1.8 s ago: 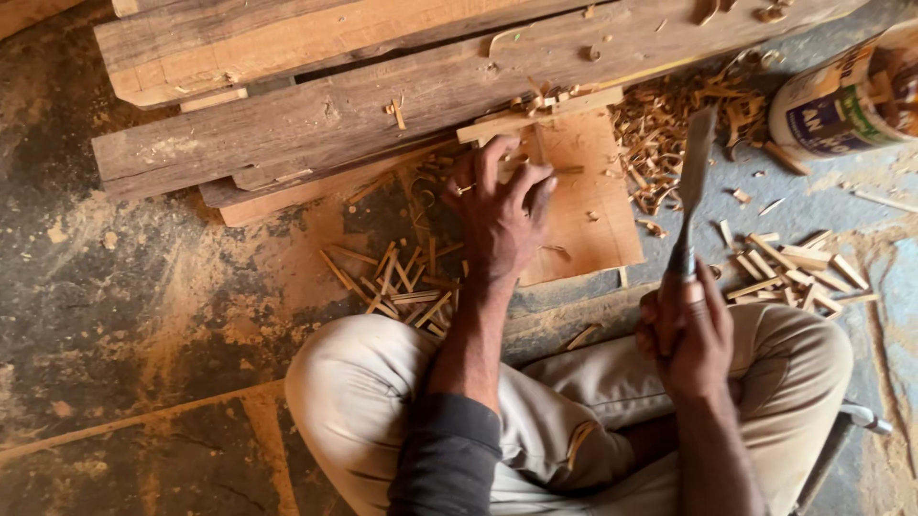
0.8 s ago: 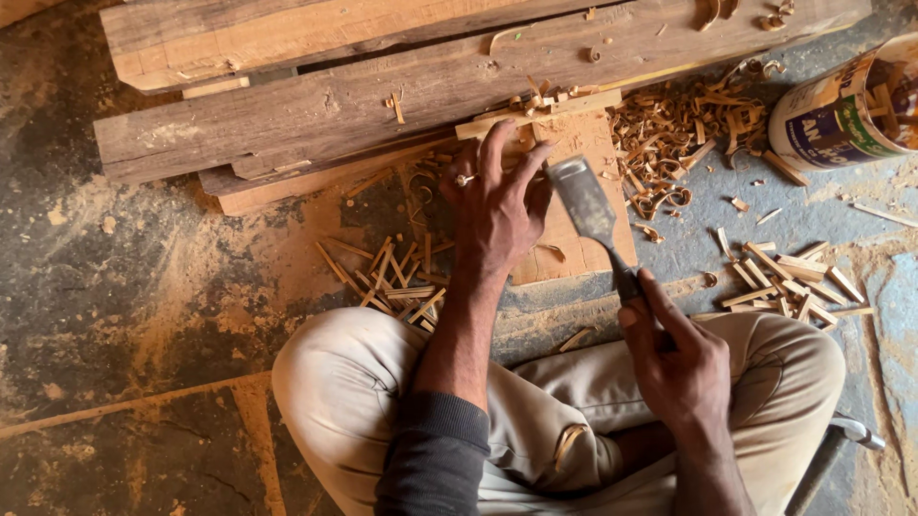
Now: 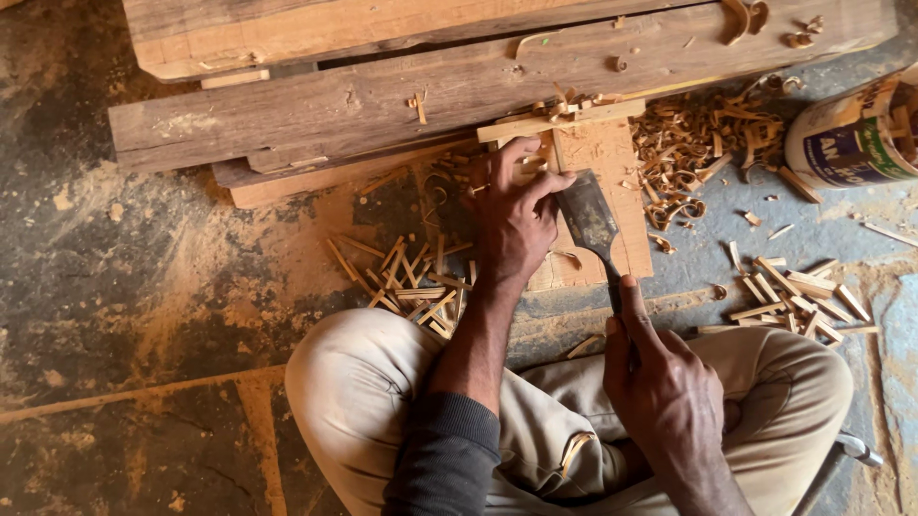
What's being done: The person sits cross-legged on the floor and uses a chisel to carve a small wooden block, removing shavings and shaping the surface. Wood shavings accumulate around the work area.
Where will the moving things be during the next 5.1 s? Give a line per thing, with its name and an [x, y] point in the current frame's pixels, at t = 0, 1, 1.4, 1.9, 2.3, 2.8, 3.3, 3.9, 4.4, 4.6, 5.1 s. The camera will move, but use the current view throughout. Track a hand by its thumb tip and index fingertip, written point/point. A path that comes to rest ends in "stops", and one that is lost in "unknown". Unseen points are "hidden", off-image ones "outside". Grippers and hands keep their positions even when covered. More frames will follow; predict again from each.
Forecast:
wide chisel with wooden handle: [610, 268] [592, 222] [606, 250] [655, 245] [657, 280] [639, 279] [612, 261] [597, 212] [714, 262] [729, 270] [711, 265]
small wooden peg: [551, 153] [555, 150] [557, 149] [576, 180] [588, 181] [579, 165] [570, 149] [576, 164] [581, 177] hidden hidden
left hand: [549, 200]/[563, 184] [554, 202]/[554, 166] [550, 201]/[563, 177] [572, 192]/[554, 167] [565, 192]/[575, 175] [544, 208]/[574, 136] [562, 200]/[577, 169] [570, 181]/[580, 163] [577, 183]/[566, 170] [545, 161]/[533, 150] [517, 194]/[510, 189]
right hand: [615, 325]/[630, 273] [593, 279]/[610, 234] [598, 294]/[611, 245] [666, 287]/[651, 257] [663, 337]/[683, 293] [648, 338]/[666, 290] [612, 312]/[636, 264] [595, 273]/[618, 227] [718, 284]/[692, 249] [735, 293]/[714, 257] [724, 302]/[706, 259]

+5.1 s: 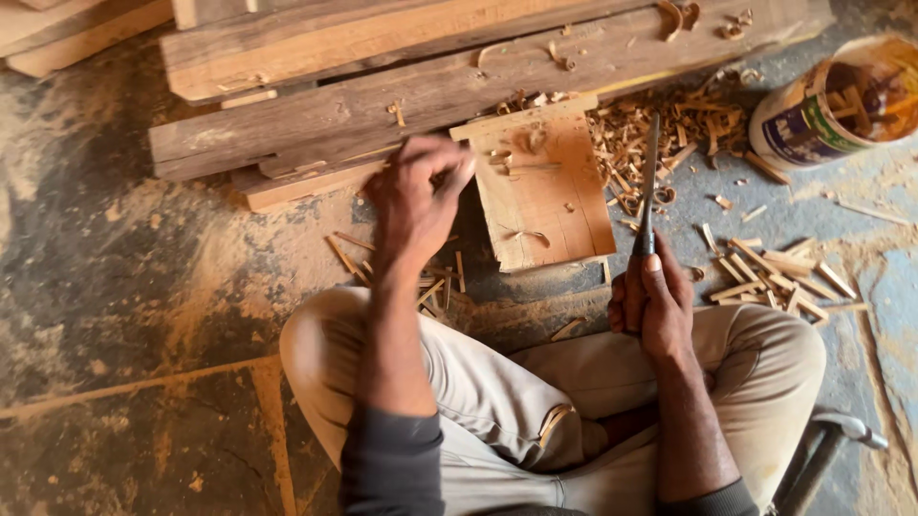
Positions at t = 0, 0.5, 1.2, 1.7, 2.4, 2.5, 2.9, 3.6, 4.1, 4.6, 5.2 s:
wide chisel with wooden handle: [645, 226] [661, 224] [670, 229] [642, 227] [641, 217] [638, 218] [636, 212] [631, 222] [589, 246] [574, 234] [547, 192]
small wooden peg: hidden hidden hidden hidden [584, 198] [553, 181] [531, 154] [540, 163] [518, 138] stops
left hand: [466, 170]/[463, 168] [519, 160]/[502, 143] [826, 73]/[820, 57] [783, 234]/[789, 229] [567, 189]/[579, 186] [538, 171]/[548, 173] [491, 147]/[525, 115] [538, 177]/[536, 163] [524, 188]/[520, 150] [523, 186]/[520, 155] [519, 178]/[523, 156]
right hand: [654, 255]/[645, 223] [671, 253]/[659, 221] [661, 253]/[655, 228] [660, 245]/[683, 221] [633, 256]/[630, 227] [636, 255]/[637, 227] [637, 243]/[633, 217] [628, 265]/[640, 226] [606, 302]/[622, 261] [587, 289]/[591, 242] [546, 244]/[558, 205]

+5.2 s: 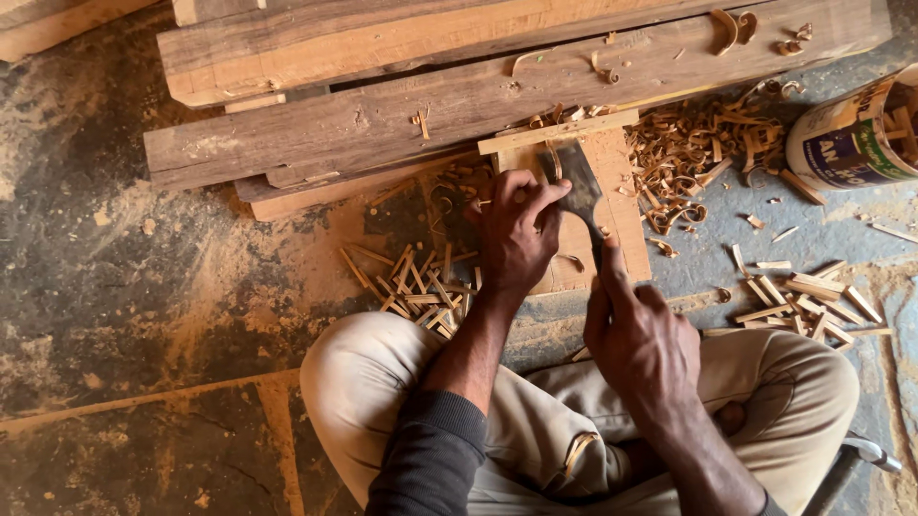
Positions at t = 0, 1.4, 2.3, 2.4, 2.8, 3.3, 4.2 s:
wide chisel with wooden handle: [594, 232] [667, 260] [619, 288] [617, 288] [606, 288] [601, 278] [677, 258]
small wooden peg: [554, 162] [557, 175] [551, 170] [551, 170] [550, 167] [550, 167] [571, 195]
left hand: [557, 208]/[565, 188] [572, 204]/[549, 218] [551, 220]/[552, 177] [548, 222]/[551, 176] [549, 234]/[553, 179] [544, 221]/[562, 196] [562, 206]/[548, 202]
right hand: [591, 290]/[604, 247] [685, 308]/[679, 272] [642, 348]/[650, 310] [637, 344]/[645, 307] [629, 341]/[637, 303] [608, 329]/[620, 288] [679, 309]/[673, 267]

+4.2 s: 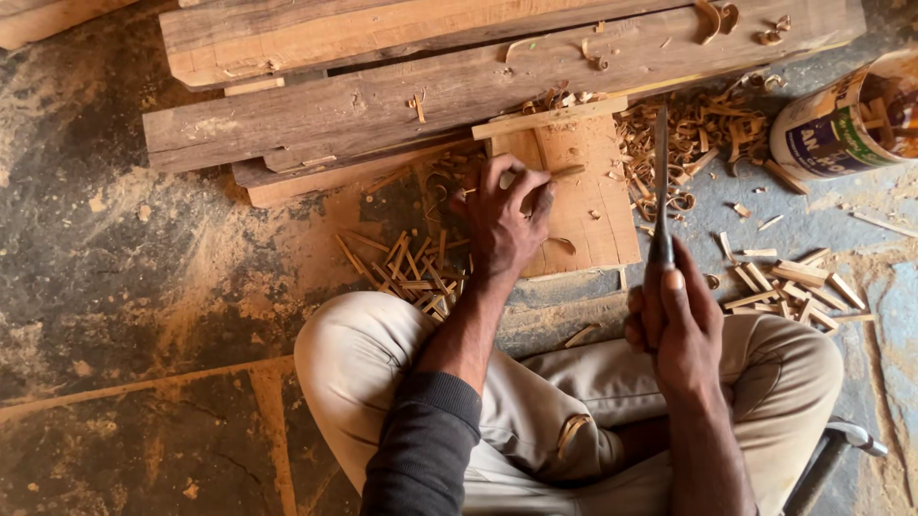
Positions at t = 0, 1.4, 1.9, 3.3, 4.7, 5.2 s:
wide chisel with wooden handle: [661, 226] [583, 251] [575, 228] [661, 235] [607, 240] [586, 243]
small wooden peg: [561, 173] [540, 145] [541, 142] [540, 163] hidden hidden
left hand: [552, 185]/[538, 181] [539, 210]/[549, 169] [536, 214]/[552, 168] [541, 173]/[524, 178] [787, 272]/[798, 264] [838, 240]/[851, 245]
right hand: [663, 273]/[658, 238] [585, 303]/[600, 261] [574, 272]/[590, 233] [673, 279]/[671, 248] [619, 291]/[634, 253] [625, 287]/[617, 254]

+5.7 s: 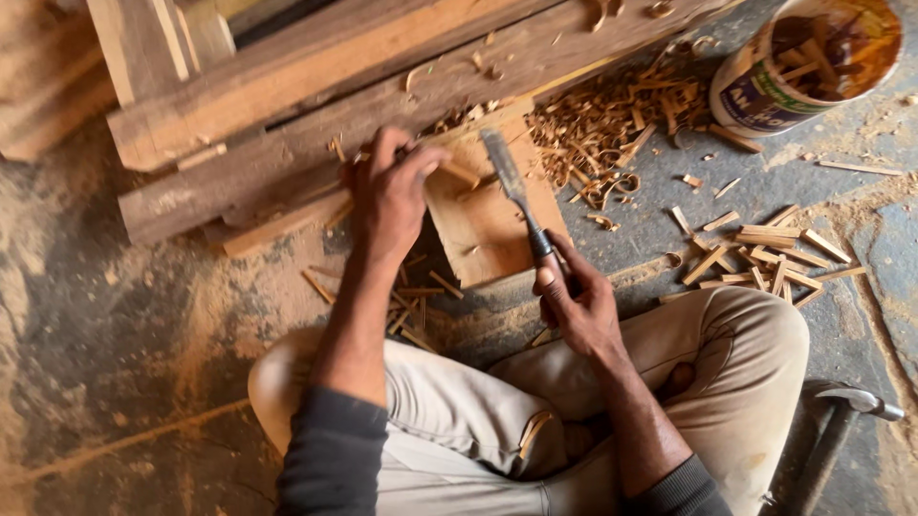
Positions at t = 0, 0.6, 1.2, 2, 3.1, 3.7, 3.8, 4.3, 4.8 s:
wide chisel with wooden handle: [531, 222] [539, 218] [534, 217] [515, 256] [502, 256] [499, 254] [498, 254] [481, 240] [481, 233]
small wooden peg: [458, 172] [474, 179] [480, 176] [444, 156] [444, 155] [445, 155] [446, 155] [444, 153] [438, 150]
left hand: [428, 164]/[443, 163] [475, 193]/[462, 171] [468, 192]/[472, 175] [455, 201]/[449, 170] [457, 209]/[452, 175] [464, 200]/[453, 175] [461, 200]/[452, 174] [466, 187]/[451, 197] [462, 182]/[445, 196]
right hand: [540, 277]/[550, 241] [546, 265]/[557, 229] [544, 263]/[555, 227] [539, 309]/[550, 267] [518, 308]/[526, 266] [517, 307]/[521, 263] [514, 310]/[512, 263] [493, 297]/[497, 243] [478, 273]/[485, 224]

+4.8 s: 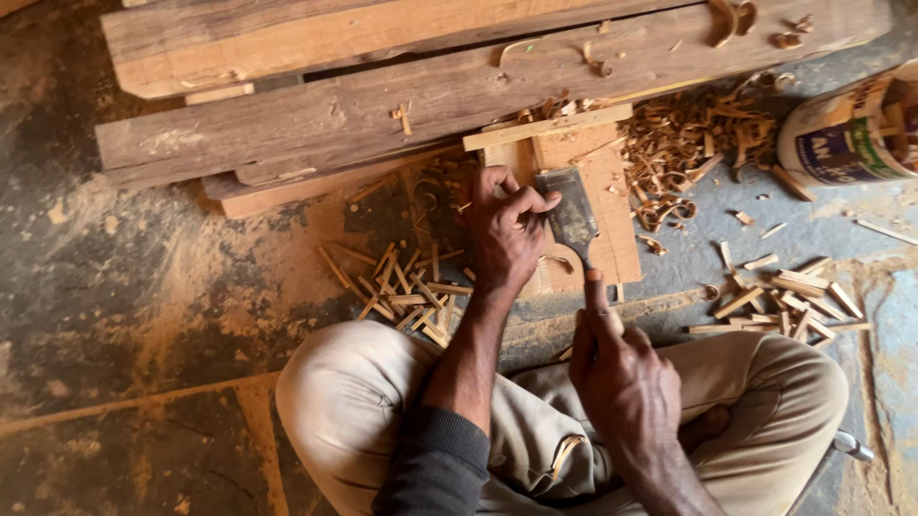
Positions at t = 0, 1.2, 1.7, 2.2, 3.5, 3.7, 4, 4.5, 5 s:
wide chisel with wooden handle: [587, 264] [593, 278] [578, 244] [637, 262] [668, 283] [668, 284] [670, 291] [613, 307] [604, 301]
small wooden peg: [539, 156] hidden hidden [553, 214] [544, 185] [547, 181] [548, 178] [545, 172] [544, 172]
left hand: [557, 196]/[538, 210] [548, 210]/[535, 188] [546, 196]/[534, 209] [557, 213]/[542, 204] [554, 207]/[530, 216] [555, 210]/[529, 219] [556, 205]/[541, 182] [544, 219]/[544, 178] [544, 208]/[548, 200]
right hand: [576, 306]/[592, 255] [603, 333]/[620, 289] [576, 300]/[596, 263] [653, 309]/[629, 295] [679, 328]/[670, 294] [682, 331]/[671, 296] [676, 341]/[679, 302] [629, 364]/[646, 327] [601, 364]/[614, 321]

